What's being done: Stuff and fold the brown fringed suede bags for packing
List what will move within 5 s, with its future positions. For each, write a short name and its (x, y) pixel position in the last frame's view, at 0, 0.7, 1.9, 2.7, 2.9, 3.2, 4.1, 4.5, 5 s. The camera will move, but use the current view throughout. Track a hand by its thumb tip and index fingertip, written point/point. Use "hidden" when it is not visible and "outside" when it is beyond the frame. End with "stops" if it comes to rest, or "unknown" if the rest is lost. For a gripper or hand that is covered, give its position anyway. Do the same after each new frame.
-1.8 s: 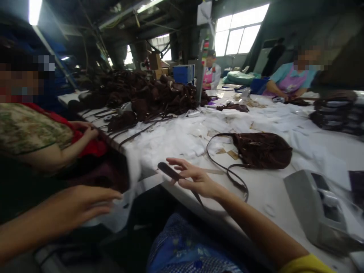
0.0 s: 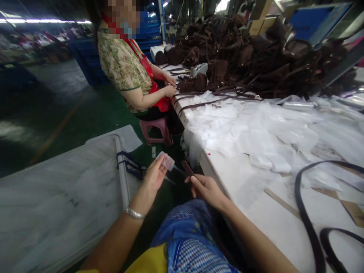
brown fringed suede bag with long strap: (318, 205) (332, 213) outside hidden hidden outside hidden outside outside
long translucent plastic strap sleeve: (167, 162) (174, 165) (177, 168) (162, 171) (179, 179) (206, 205) (225, 206) (239, 194) (268, 194)
left hand: (165, 156)/(165, 156) (175, 162)/(174, 161) (182, 170)/(181, 167) (173, 182)/(171, 176) (190, 197)/(188, 188) (206, 219)/(204, 207) (228, 211)/(218, 212) (250, 201)/(235, 200) (281, 201)/(262, 199)
right hand: (192, 175)/(185, 178) (193, 174)/(186, 181) (186, 185)/(184, 189) (197, 219)/(198, 186) (199, 218)/(200, 185) (210, 224)/(210, 206) (236, 218)/(221, 188) (248, 200)/(238, 191) (279, 202)/(271, 175)

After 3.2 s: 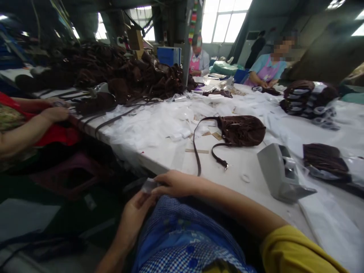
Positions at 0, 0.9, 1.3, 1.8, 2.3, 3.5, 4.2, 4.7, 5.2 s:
long translucent plastic strap sleeve: (149, 186) (160, 174) (166, 161) (179, 149) (191, 136) (184, 145) (185, 144) (180, 140) (169, 153)
left hand: (153, 195)/(151, 191) (161, 174)/(160, 183) (169, 158)/(166, 166) (183, 147)/(179, 154) (198, 135)/(193, 139) (190, 139)/(188, 150) (187, 141)/(181, 148) (184, 135)/(183, 135) (149, 175)/(148, 179)
right hand: (154, 194)/(153, 185) (169, 175)/(152, 165) (173, 160)/(166, 160) (187, 150)/(176, 138) (194, 141)/(188, 134) (200, 142)/(194, 137) (209, 138)/(206, 139) (190, 139)/(184, 130) (207, 129)/(208, 128)

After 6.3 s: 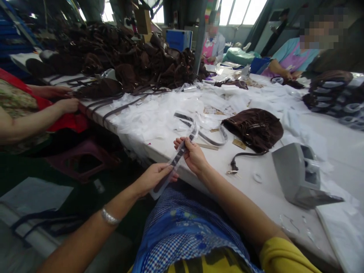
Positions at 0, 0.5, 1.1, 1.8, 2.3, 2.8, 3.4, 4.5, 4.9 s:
brown fringed suede bag with long strap: (255, 129) (252, 130) (248, 130) (255, 123) (258, 126) (262, 121) (264, 126) (263, 126) (259, 126)
long translucent plastic strap sleeve: (191, 135) (186, 137) (185, 139) (177, 144) (182, 149) (164, 163) (180, 146) (165, 151) (157, 151)
left hand: (175, 165)/(178, 172) (184, 152)/(182, 160) (176, 166)/(176, 172) (146, 200)/(143, 206) unknown
right hand: (185, 135)/(183, 139) (178, 144)/(172, 146) (183, 137)/(179, 141) (185, 121)/(186, 122) (214, 105)/(211, 109) (213, 120)/(214, 138) (214, 167)/(213, 163) (227, 163)/(226, 164) (220, 171)/(223, 172)

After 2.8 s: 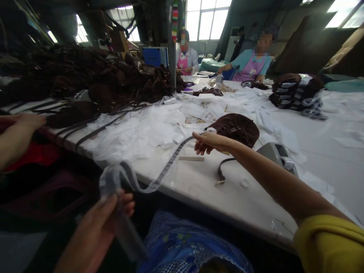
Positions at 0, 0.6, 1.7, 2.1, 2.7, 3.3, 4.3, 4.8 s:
long translucent plastic strap sleeve: (145, 190) (162, 166) (146, 176) (137, 176) (132, 179) (147, 158) (154, 152) (153, 151)
right hand: (191, 134)/(196, 151) (200, 182)/(199, 177) (212, 177)/(212, 177) (207, 184)/(211, 185) (202, 183)/(199, 181) (198, 182)/(195, 183) (196, 176)/(200, 180) (199, 181)/(197, 183)

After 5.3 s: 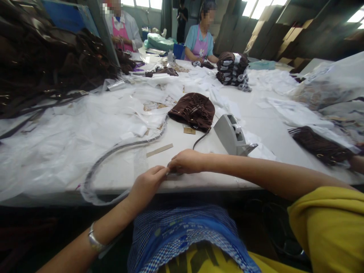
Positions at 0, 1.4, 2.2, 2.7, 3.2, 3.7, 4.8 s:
brown fringed suede bag with long strap: (193, 111) (195, 110) (197, 110) (198, 111) (202, 111) stops
long translucent plastic strap sleeve: (104, 158) (111, 152) (120, 148) (124, 150) (125, 152) (131, 149) (144, 149)
left hand: (166, 176)/(171, 171) (165, 173)/(169, 171) (170, 170)/(172, 168) (168, 174)/(175, 170) (171, 179)/(177, 172) (169, 180)/(177, 170) (173, 181)/(177, 173)
right hand: (177, 171)/(172, 171) (176, 170)/(177, 170) (183, 169)/(180, 170) (184, 172)/(182, 173) stops

